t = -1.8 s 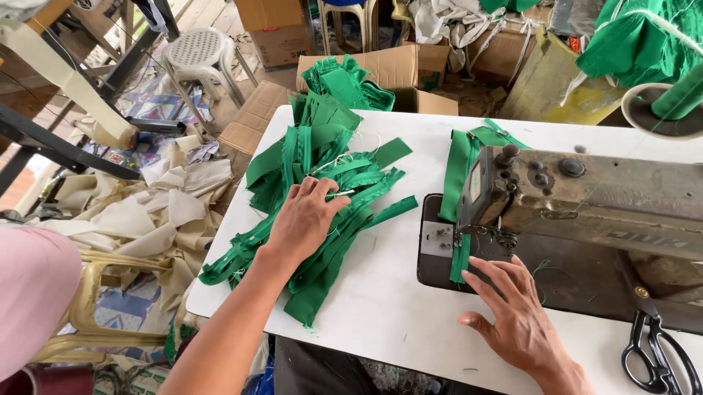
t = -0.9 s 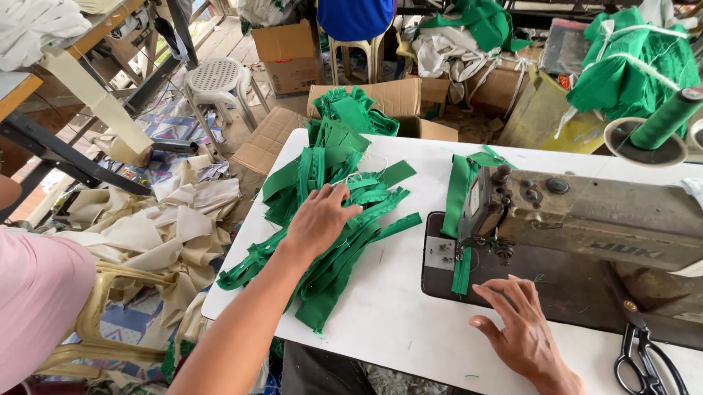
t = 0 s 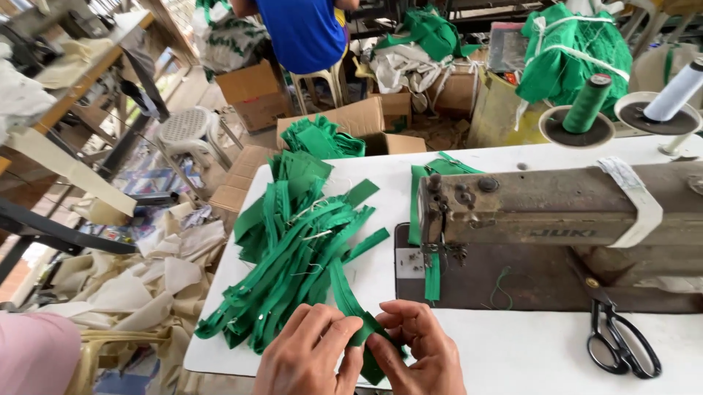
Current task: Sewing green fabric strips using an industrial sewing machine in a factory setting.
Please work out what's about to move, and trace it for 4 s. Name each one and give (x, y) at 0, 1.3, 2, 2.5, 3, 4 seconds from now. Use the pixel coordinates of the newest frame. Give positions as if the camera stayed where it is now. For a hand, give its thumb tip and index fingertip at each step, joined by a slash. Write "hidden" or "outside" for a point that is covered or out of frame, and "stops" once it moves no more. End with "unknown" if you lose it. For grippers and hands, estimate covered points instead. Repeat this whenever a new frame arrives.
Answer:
green fabric strip: (371, 349) (367, 382) (349, 387) (375, 387) outside (420, 384)
green zipper: (344, 294) (296, 318) (274, 316) (312, 307) hidden hidden
left hand: (350, 335)/(358, 325) (309, 335)/(326, 326) (289, 338)/(303, 329) (315, 341)/(320, 325) unknown
right hand: (373, 337)/(382, 308) (434, 394)/(430, 385) (444, 386)/(440, 382) outside/(427, 382) (424, 369)/(418, 356) (446, 371)/(425, 356)

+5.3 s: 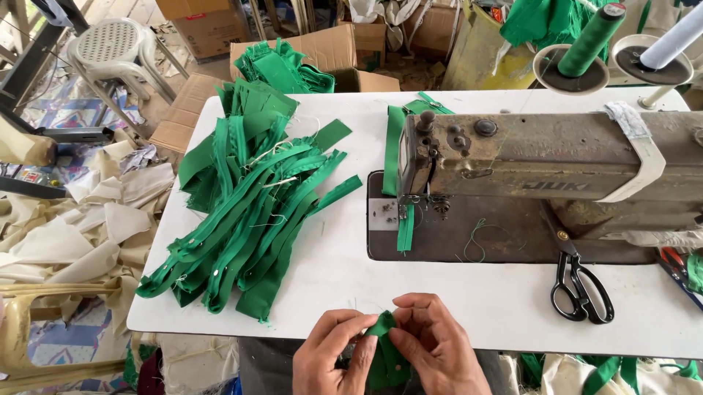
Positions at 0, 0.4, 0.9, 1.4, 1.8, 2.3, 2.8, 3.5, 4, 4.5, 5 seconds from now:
green fabric strip: (383, 353) (380, 368) (376, 349) (369, 358) (374, 344) (373, 347) (350, 335) (366, 343) (372, 351) (380, 344) (380, 275)
green zipper: hidden hidden (405, 363) (390, 383) (408, 340) (399, 346) (380, 339) (390, 358) (396, 371) (393, 326) (390, 290)
left hand: (372, 331)/(375, 316) (371, 345)/(365, 346) (352, 329)/(355, 345) (362, 326)/(363, 347) (347, 320)/(347, 336) (366, 323)/(362, 348) (344, 313)/(341, 337) (358, 318)/(358, 335) (356, 315)/(361, 333) (384, 317)/(384, 314) (392, 231)/(388, 233)
right hand: (395, 330)/(395, 305) (389, 349)/(390, 327) (372, 378)/(384, 332) (383, 350)/(383, 325) (406, 329)/(402, 334) (382, 344)/(379, 334) (361, 359)/(373, 315) (380, 331)/(381, 329) (384, 321)/(388, 342) (391, 314)/(393, 329) (420, 257)/(415, 239)

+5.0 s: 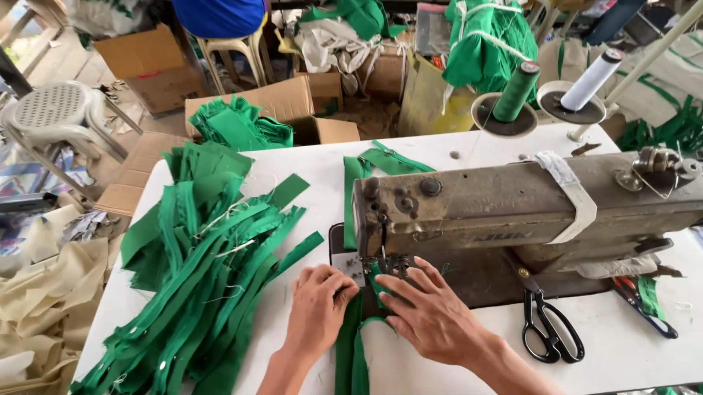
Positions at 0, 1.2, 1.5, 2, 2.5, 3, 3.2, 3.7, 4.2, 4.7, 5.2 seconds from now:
green fabric strip: (348, 340) (362, 340) (365, 341) (360, 344) (363, 347) (365, 351) (368, 351) (371, 351) (370, 350) (368, 328) (364, 328)
green zipper: (360, 357) (379, 355) (379, 356) (377, 358) (379, 358) (381, 354) (383, 354) (386, 358) (387, 354) (389, 351) (381, 359)
left hand: (357, 289)/(353, 290) (359, 274)/(358, 268) (352, 276)/(359, 270) (361, 296)/(363, 278) (364, 294)/(366, 280) (364, 298)/(373, 280) (365, 299)/(376, 280) (367, 298)/(378, 283) (367, 301)/(378, 284) (365, 318)/(357, 302) (366, 347)/(361, 373)
right hand: (387, 317)/(381, 296) (375, 325)/(376, 286) (376, 327)/(373, 283) (374, 324)/(372, 280) (376, 321)/(378, 280) (396, 326)/(403, 288) (530, 303)/(551, 279) (568, 303)/(590, 276) (564, 303)/(600, 266) (535, 322)/(560, 313) (379, 306)/(369, 298)

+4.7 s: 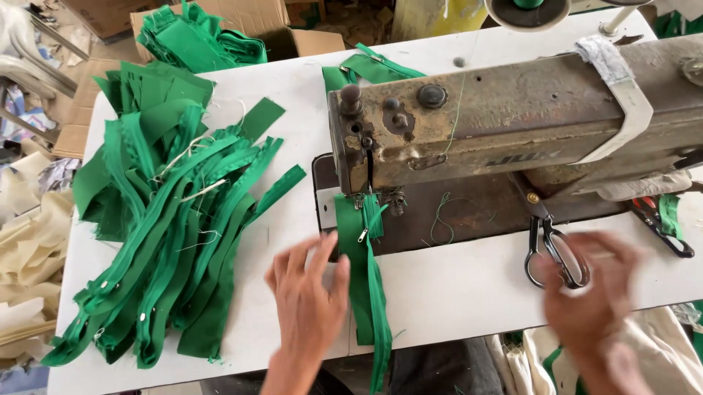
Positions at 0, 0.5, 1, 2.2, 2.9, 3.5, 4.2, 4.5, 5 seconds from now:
left hand: (350, 259)/(340, 242) (352, 288)/(347, 315) (359, 296)/(347, 281) (363, 327)/(360, 302) (366, 328)/(368, 329) (366, 330)/(376, 326) (368, 325)/(379, 325) (361, 327)/(371, 317) (365, 330)/(376, 322)
right hand: (537, 253)/(567, 243) (365, 245)/(354, 237) (366, 246)/(371, 254) (392, 394)/(385, 379) (392, 311)/(376, 299) (371, 261)/(360, 234) (376, 261)/(363, 255) (375, 251)/(380, 234) (388, 221)/(395, 219)

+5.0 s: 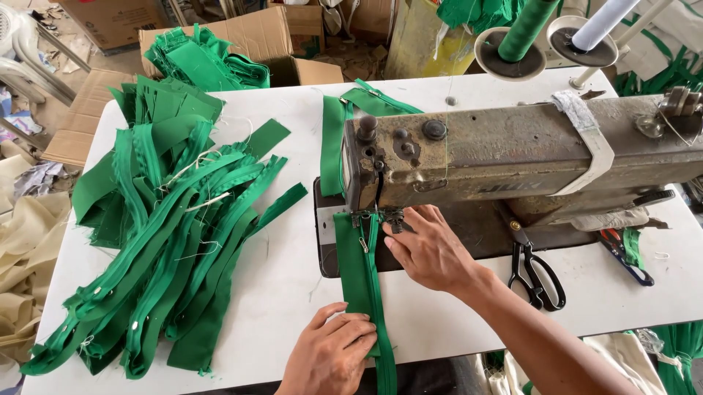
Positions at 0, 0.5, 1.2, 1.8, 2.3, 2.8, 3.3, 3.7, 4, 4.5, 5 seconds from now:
green fabric strip: (353, 276) (353, 279) (351, 277) (346, 260) (347, 250) (348, 242) (347, 242) (347, 236) (346, 232) (343, 217) (341, 208)
green zipper: (376, 296) (377, 303) (379, 304) (368, 277) (369, 274) (371, 276) (369, 264) (371, 267) (370, 257) (367, 244) (365, 234)
left hand: (362, 346)/(374, 338) (368, 344)/(379, 337) (370, 342)/(376, 342) (366, 327)/(368, 333) (360, 309)/(368, 306) (357, 294)/(368, 291) (364, 300)/(365, 299) (348, 284)/(362, 271) (344, 284)/(360, 259) (345, 282)/(356, 262) (357, 265)/(354, 267)
right hand: (388, 239)/(394, 239) (365, 253)/(370, 222) (365, 283)/(360, 250) (362, 278)/(358, 245) (364, 261)/(362, 228) (378, 267)/(364, 256) (378, 290)/(364, 281) (379, 310)/(368, 299) (374, 312)/(365, 302) (376, 283)/(362, 277) (370, 276)/(363, 263)

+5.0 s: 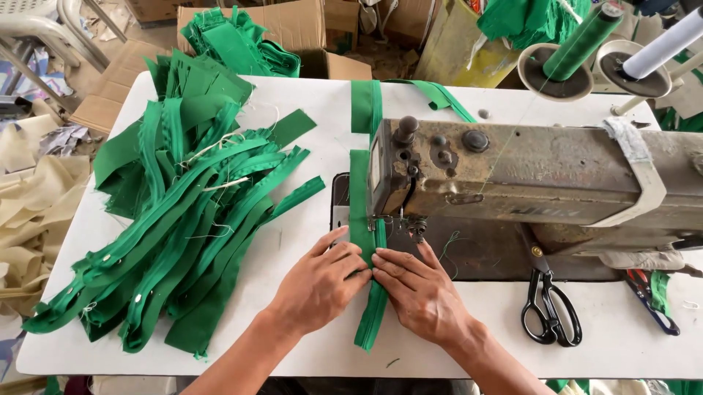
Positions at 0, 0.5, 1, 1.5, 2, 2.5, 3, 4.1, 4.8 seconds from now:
green fabric strip: (359, 211) (361, 218) (361, 216) (360, 202) (357, 180) (360, 174) (357, 171) (360, 162) (312, 189)
green zipper: (380, 241) (382, 245) (383, 243) (378, 232) (376, 226) (380, 238) (378, 239) (375, 241) (326, 191)
left hand: (368, 272)/(364, 273) (359, 292)/(366, 276) (347, 310)/(371, 272) (347, 297)/(365, 261) (346, 274)/(364, 244) (343, 254)/(366, 226) (380, 251)/(363, 219) (347, 215)/(354, 205) (360, 258)/(359, 217)
right hand: (380, 284)/(373, 270) (382, 301)/(372, 289) (385, 313)/(375, 302) (381, 295)/(373, 287) (376, 278)/(372, 269) (385, 280)/(379, 268) (584, 286)/(645, 254) (408, 327)/(420, 284) (391, 259)/(401, 245)

